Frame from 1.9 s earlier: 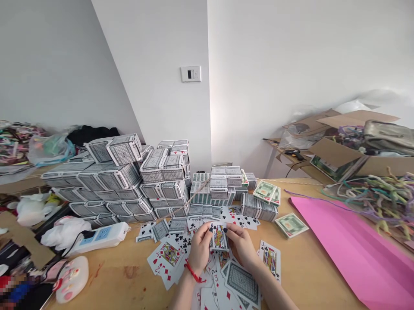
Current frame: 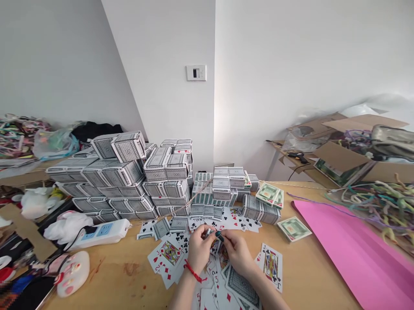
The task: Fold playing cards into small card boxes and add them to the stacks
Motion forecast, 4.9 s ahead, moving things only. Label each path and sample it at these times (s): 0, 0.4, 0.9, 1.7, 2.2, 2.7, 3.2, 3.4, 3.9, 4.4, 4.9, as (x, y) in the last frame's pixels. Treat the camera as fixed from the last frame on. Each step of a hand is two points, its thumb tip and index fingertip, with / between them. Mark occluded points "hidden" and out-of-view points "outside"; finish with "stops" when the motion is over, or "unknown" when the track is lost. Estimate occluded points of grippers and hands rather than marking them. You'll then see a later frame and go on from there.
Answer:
folded playing-card box piece: (215, 239) (215, 242) (216, 232) (222, 239) (225, 234) (225, 234) (222, 236) (222, 233) (222, 235) stops
left hand: (217, 233)/(216, 232) (215, 229)/(212, 238) (213, 227)/(215, 225) (215, 234)/(221, 226) (212, 230)/(211, 227) (221, 243)/(220, 246) (221, 245)/(221, 228) (217, 245)/(219, 221) (220, 246)/(220, 222) (222, 247)/(223, 224) (225, 248)/(223, 225)
right hand: (222, 237)/(215, 240) (221, 235)/(221, 241) (221, 235)/(222, 244) (229, 228)/(220, 231) (229, 224)/(219, 231) (231, 225)/(228, 225) (232, 225)/(232, 223) (229, 226)/(230, 224) (227, 227)/(228, 226) (223, 231)/(227, 227) (227, 227)/(228, 226)

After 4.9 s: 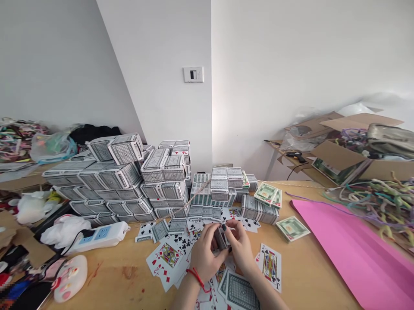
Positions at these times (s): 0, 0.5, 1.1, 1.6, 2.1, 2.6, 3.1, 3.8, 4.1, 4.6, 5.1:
left hand: (223, 249)/(222, 225) (220, 247)/(220, 225) (220, 248)/(221, 225) (220, 250)/(221, 227) (223, 245)/(219, 225) (223, 246)/(221, 226) (222, 249)/(221, 226) (224, 250)/(223, 225) (225, 255)/(225, 227) (231, 253)/(225, 228) (219, 235)/(222, 240)
right hand: (226, 227)/(227, 227) (222, 231)/(222, 223) (223, 232)/(219, 223) (223, 237)/(223, 222) (224, 231)/(222, 220) (224, 235)/(223, 222) (222, 235)/(218, 227) (224, 233)/(219, 230) (224, 238)/(223, 234) (223, 236)/(222, 237) (222, 238)/(222, 230)

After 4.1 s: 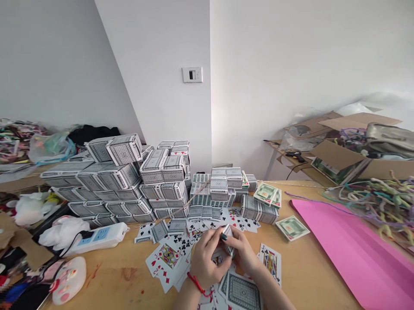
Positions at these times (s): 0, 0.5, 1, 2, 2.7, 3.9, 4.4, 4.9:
folded playing-card box piece: (226, 240) (226, 240) (227, 238) (222, 247) (220, 235) stops
left hand: (225, 255)/(224, 227) (231, 254)/(224, 228) (218, 235)/(222, 240) (222, 253)/(231, 253) (221, 242)/(218, 221) (215, 244)/(218, 223) (213, 245)/(218, 223) (221, 245)/(219, 224)
right hand: (224, 238)/(222, 234) (223, 237)/(222, 237) (222, 238)/(222, 230) (218, 263)/(214, 239) (227, 228)/(218, 232) (225, 230)/(220, 225) (224, 230)/(219, 232) (225, 230)/(220, 241)

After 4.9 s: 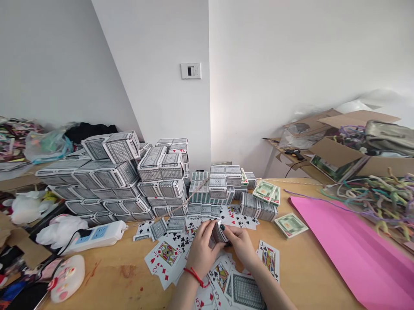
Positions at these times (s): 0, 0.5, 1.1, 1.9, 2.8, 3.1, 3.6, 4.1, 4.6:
right hand: (224, 228)/(219, 239) (224, 228)/(220, 239) (225, 229)/(222, 232) (223, 229)/(221, 236) (220, 230)/(219, 232) (213, 243)/(215, 242) (212, 247)/(216, 249) (215, 235)/(216, 245) (214, 236)/(218, 242)

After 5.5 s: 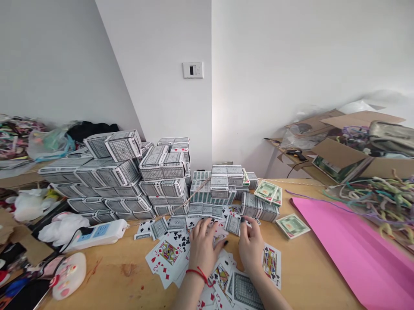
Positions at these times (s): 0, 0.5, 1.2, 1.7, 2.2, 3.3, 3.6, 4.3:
queen of spades playing card: (222, 275) (222, 275) (222, 275) (219, 263) (226, 253) (212, 225) (210, 221) (221, 228)
red diamond number playing card: hidden hidden hidden hidden hidden (219, 259) (225, 248) (213, 222)
left hand: (219, 238)/(220, 225) (212, 237)/(219, 231) (203, 229)/(208, 225) (208, 229)/(211, 225) (216, 233)/(219, 242) (207, 224)/(207, 229) (206, 223)/(205, 225) (217, 231)/(214, 244)
right hand: (243, 222)/(241, 221) (222, 231)/(221, 246) (217, 298)/(206, 233) (220, 285)/(217, 249) (223, 236)/(226, 239) (225, 272)/(218, 234) (229, 233)/(229, 237) (233, 219)/(227, 221)

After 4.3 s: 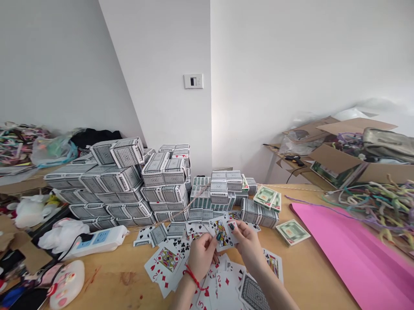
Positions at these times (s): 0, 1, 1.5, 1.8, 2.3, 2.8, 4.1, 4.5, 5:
queen of spades playing card: (221, 233) (219, 241) (224, 250) (218, 238) (221, 237) (221, 240) stops
red diamond number playing card: (213, 227) (224, 227) (221, 236) (221, 246) (213, 230) (213, 231) (230, 233) stops
left hand: (217, 237)/(215, 250) (211, 233)/(211, 223) (217, 242)/(218, 234) (211, 234)/(208, 234) (214, 238)/(215, 238) (214, 236)/(214, 245) (215, 235)/(222, 237) (217, 236)/(222, 238) (214, 235)/(214, 245)
right hand: (233, 224)/(227, 226) (226, 237)/(228, 244) (229, 234)/(228, 242) (225, 239)/(224, 242) (230, 231)/(232, 240) (228, 233)/(229, 242) (229, 237)/(230, 246) (227, 237)/(230, 247) (225, 237)/(235, 247)

